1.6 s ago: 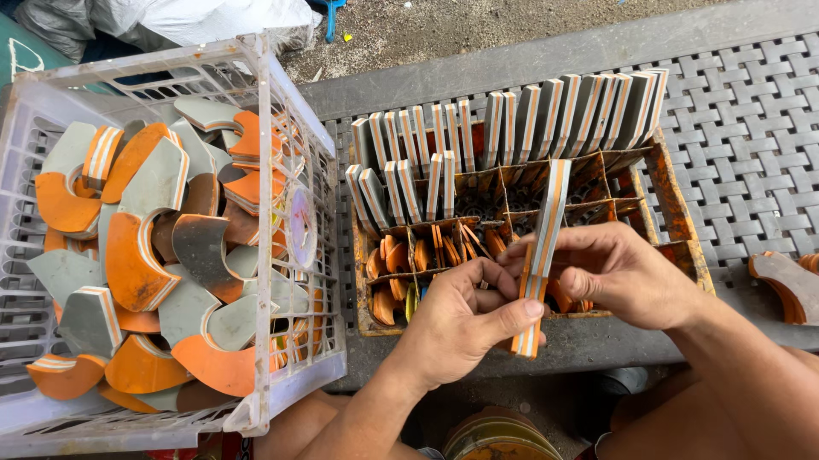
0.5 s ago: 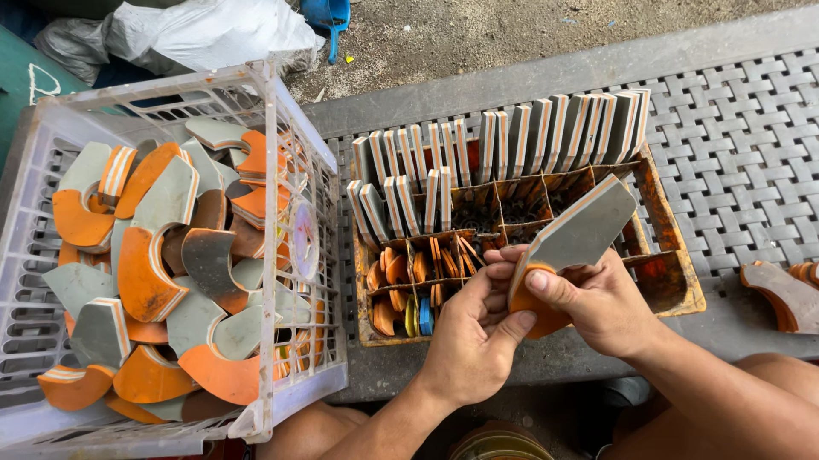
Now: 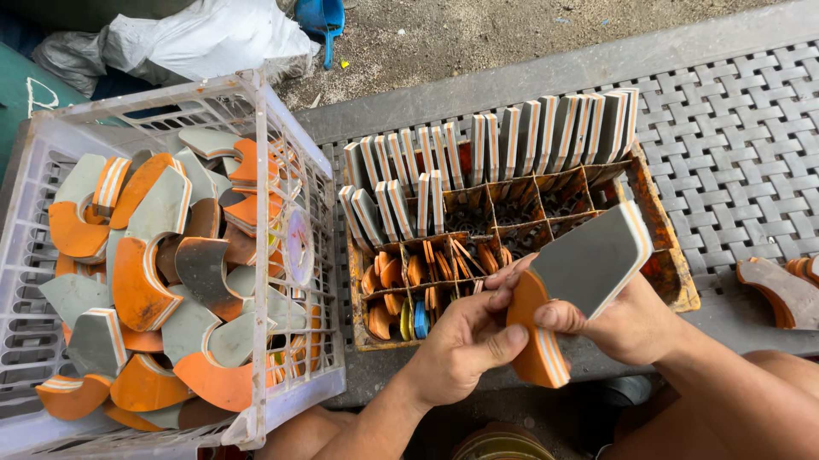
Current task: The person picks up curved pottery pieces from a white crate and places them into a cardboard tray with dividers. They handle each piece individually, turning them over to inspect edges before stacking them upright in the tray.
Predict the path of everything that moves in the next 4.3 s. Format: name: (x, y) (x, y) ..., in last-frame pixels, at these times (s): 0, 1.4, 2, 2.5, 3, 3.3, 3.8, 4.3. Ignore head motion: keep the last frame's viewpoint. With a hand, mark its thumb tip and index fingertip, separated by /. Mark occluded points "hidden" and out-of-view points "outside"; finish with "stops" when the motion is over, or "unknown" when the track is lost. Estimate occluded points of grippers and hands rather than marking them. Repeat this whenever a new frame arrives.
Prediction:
grey knife-shaped piece with orange handle: (573, 284) (540, 348) (522, 236) (219, 201) (240, 266) stops
left hand: (524, 328)/(548, 307) (541, 324)/(559, 365) (485, 263)/(496, 279) (498, 280)/(492, 302) (507, 288)/(499, 305) (514, 336)/(486, 336) (511, 345)/(482, 347) (508, 345)/(483, 341)
right hand: (543, 315)/(514, 282) (586, 292)/(537, 327) (514, 266)/(504, 220) (210, 190)/(229, 173) (552, 220)/(569, 201) (603, 217)/(615, 208) (579, 149)/(588, 142) (429, 199)/(442, 164)

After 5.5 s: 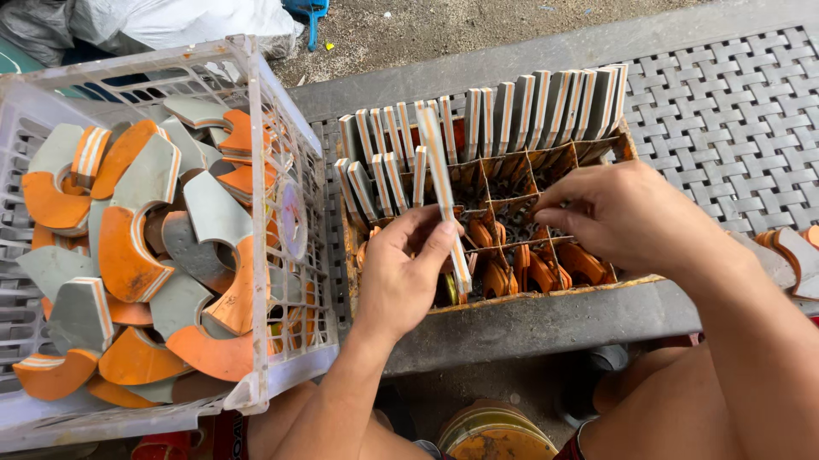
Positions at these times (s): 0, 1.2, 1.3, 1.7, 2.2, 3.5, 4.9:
grey layered knife-shaped blank: (443, 198) (443, 218) (447, 223) (469, 240) (489, 241) (538, 227) (530, 226)
curved orange handle plate: hidden (565, 227) (557, 242) (517, 281) (494, 281) (491, 253) (497, 248)
left hand: (454, 227)/(456, 218) (452, 235)/(471, 232) (457, 240)/(482, 233) (481, 264)/(497, 264) (487, 271)/(456, 220) (505, 278)/(499, 245) (508, 274)/(507, 257)
right hand: (540, 221)/(548, 209) (571, 184)/(564, 173) (567, 205)/(558, 191) (514, 261)/(513, 245) (500, 252)/(493, 243) (509, 245)/(493, 228) (505, 247)/(499, 233)

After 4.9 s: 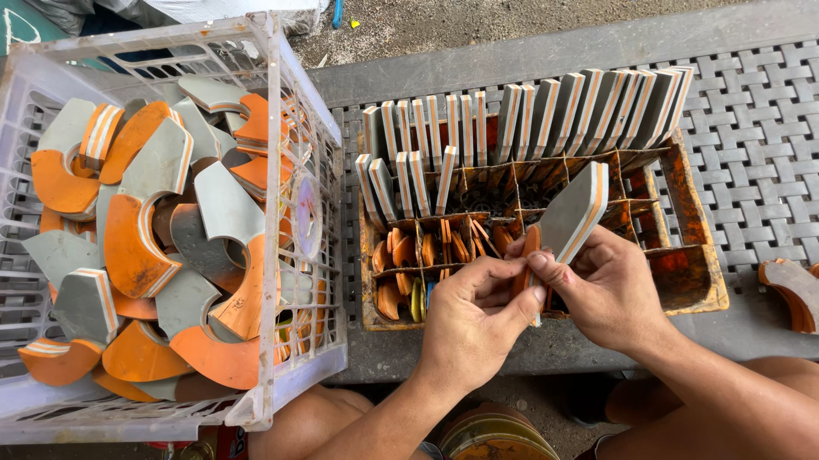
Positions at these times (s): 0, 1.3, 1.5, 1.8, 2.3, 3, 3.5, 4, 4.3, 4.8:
grey layered knife-shaped blank: (563, 236) (647, 260) (627, 245) (618, 247) (548, 228) (548, 230) (538, 224) (528, 221) stops
curved orange handle plate: (527, 259) (568, 304) (556, 296) (554, 292) (525, 276) hidden hidden hidden hidden hidden
left hand: (540, 290)/(539, 271) (529, 295)/(554, 281) (550, 304)/(568, 288) (550, 305)/(554, 274) (548, 286)/(531, 271) (573, 332)/(560, 276) (546, 311)/(539, 260) (535, 300)/(524, 256) (543, 310)/(528, 259) (534, 283)/(505, 242)
right hand: (537, 259)/(529, 242) (616, 288)/(588, 246) (601, 284)/(548, 236) (586, 291)/(542, 256) (556, 255)/(519, 242) (565, 269)/(532, 259) (551, 258)/(514, 247) (540, 265)/(507, 242) (541, 257)/(509, 248) (533, 259)/(527, 244)

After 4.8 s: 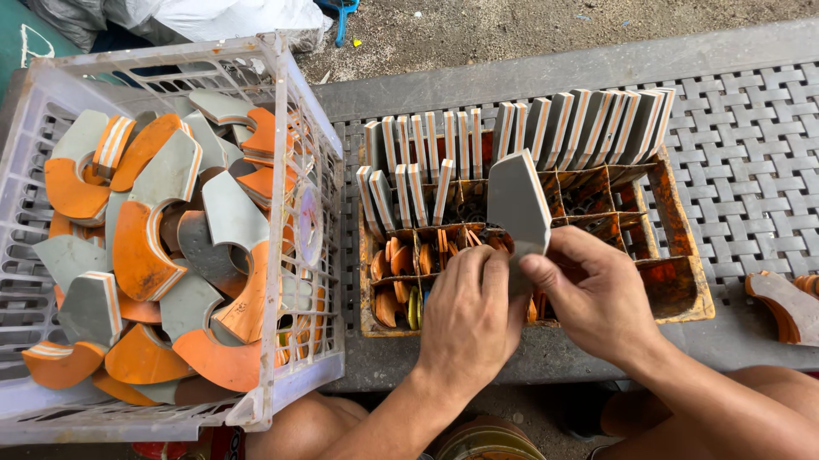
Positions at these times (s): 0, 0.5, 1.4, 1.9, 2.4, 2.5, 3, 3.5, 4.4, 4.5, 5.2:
grey layered knife-shaped blank: (522, 225) (533, 237) (529, 248) (575, 272) (541, 204) (537, 204) (490, 218) (463, 205) (518, 238) stops
curved orange handle plate: hidden (513, 295) (512, 294) (530, 278) (509, 249) (505, 249) hidden hidden hidden hidden hidden
curved orange handle plate: hidden hidden hidden hidden hidden hidden hidden (533, 245) (540, 284) (537, 279) (531, 276)
left hand: (529, 289)/(502, 249) (547, 323)/(520, 326) (537, 301)/(543, 287) (547, 312)/(521, 269) (509, 268)/(506, 255) (509, 256)/(507, 245) (489, 264)/(472, 251) (461, 251)/(456, 247) (525, 288)/(516, 254) stops
right hand: (528, 266)/(522, 251) (552, 259)/(531, 237) (546, 350)/(506, 250) (536, 278)/(536, 248) (551, 243)/(564, 224) (546, 237)/(563, 221) (527, 247)/(521, 227) (549, 239)/(539, 234) (546, 251)/(539, 230) (541, 265)/(536, 229) (539, 270)/(538, 232)

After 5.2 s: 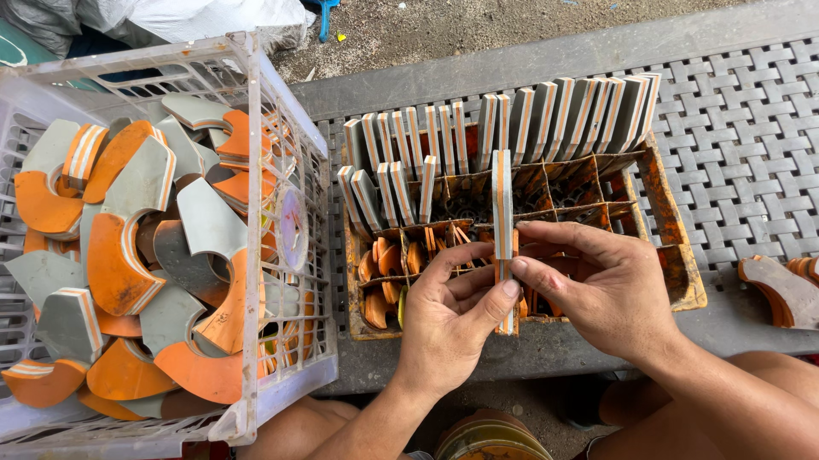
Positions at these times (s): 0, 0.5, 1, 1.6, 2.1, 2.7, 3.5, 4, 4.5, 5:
grey layered knife-shaped blank: (503, 236) (505, 232) (488, 227) (492, 230) (517, 254) (536, 239) (550, 236) (526, 219) (534, 230) (540, 196)
curved orange handle plate: (516, 275) (517, 277) (508, 278) (510, 283) (527, 316) (535, 304) (535, 300) (519, 278) (533, 280) (563, 253)
left hand: (509, 287)/(499, 251) (509, 290)/(497, 252) (498, 283)/(484, 247) (497, 286)/(486, 247) (511, 312)/(515, 273) (525, 319)/(533, 299) (550, 355)/(526, 299) (537, 314)/(508, 256) (510, 295)/(500, 285) (520, 282)/(476, 230)
right hand: (524, 268)/(522, 229) (526, 270)/(524, 231) (510, 351)/(508, 218) (506, 356)/(515, 227) (547, 293)/(531, 236) (541, 275)/(548, 255) (552, 288)/(580, 278) (539, 277)/(560, 261) (541, 267)/(527, 243) (543, 219)/(564, 210)

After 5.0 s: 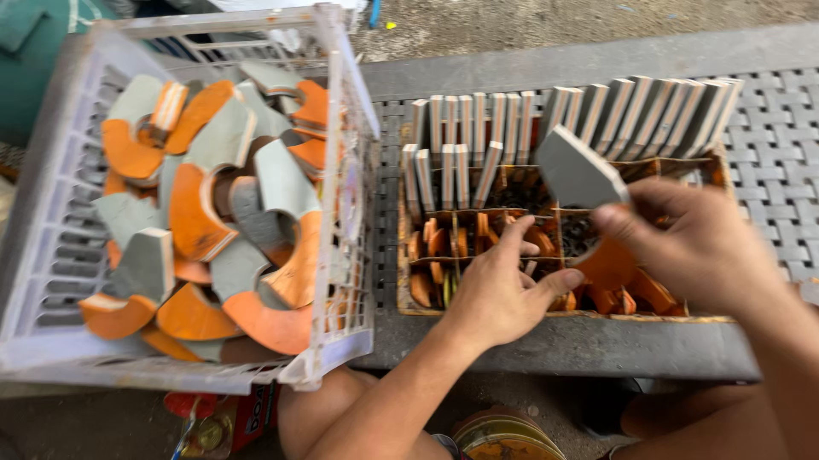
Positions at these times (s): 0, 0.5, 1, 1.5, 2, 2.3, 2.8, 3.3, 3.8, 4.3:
grey layered knife-shaped blank: (591, 198) (220, 261) stops
curved orange handle plate: (609, 256) (172, 303) stops
grey layered knife-shaped blank: (488, 174) (488, 174) (488, 174) (478, 175) (554, 178) (563, 227) (500, 211) (521, 227) (523, 229) (543, 250)
curved orange handle plate: hidden hidden (638, 285) (638, 285) (638, 285) (638, 285) (638, 285) (634, 279) (649, 273) (578, 290)
left hand: (570, 277)/(526, 224) (559, 268)/(550, 267) (483, 256)/(463, 256) (471, 260)/(451, 250) (546, 252)/(497, 188) (543, 247)/(517, 205) (515, 236)/(519, 234) (536, 249)/(536, 240) (533, 254)/(543, 253) (554, 274)/(564, 272)
right hand: (600, 218)/(618, 213) (410, 124)/(392, 106) (627, 234)/(634, 217) (476, 165)/(473, 148) (600, 128)/(619, 148) (620, 206)/(631, 218) (662, 275)/(647, 265) (656, 293)/(663, 290) (669, 260)/(643, 247) (583, 254)/(574, 238)

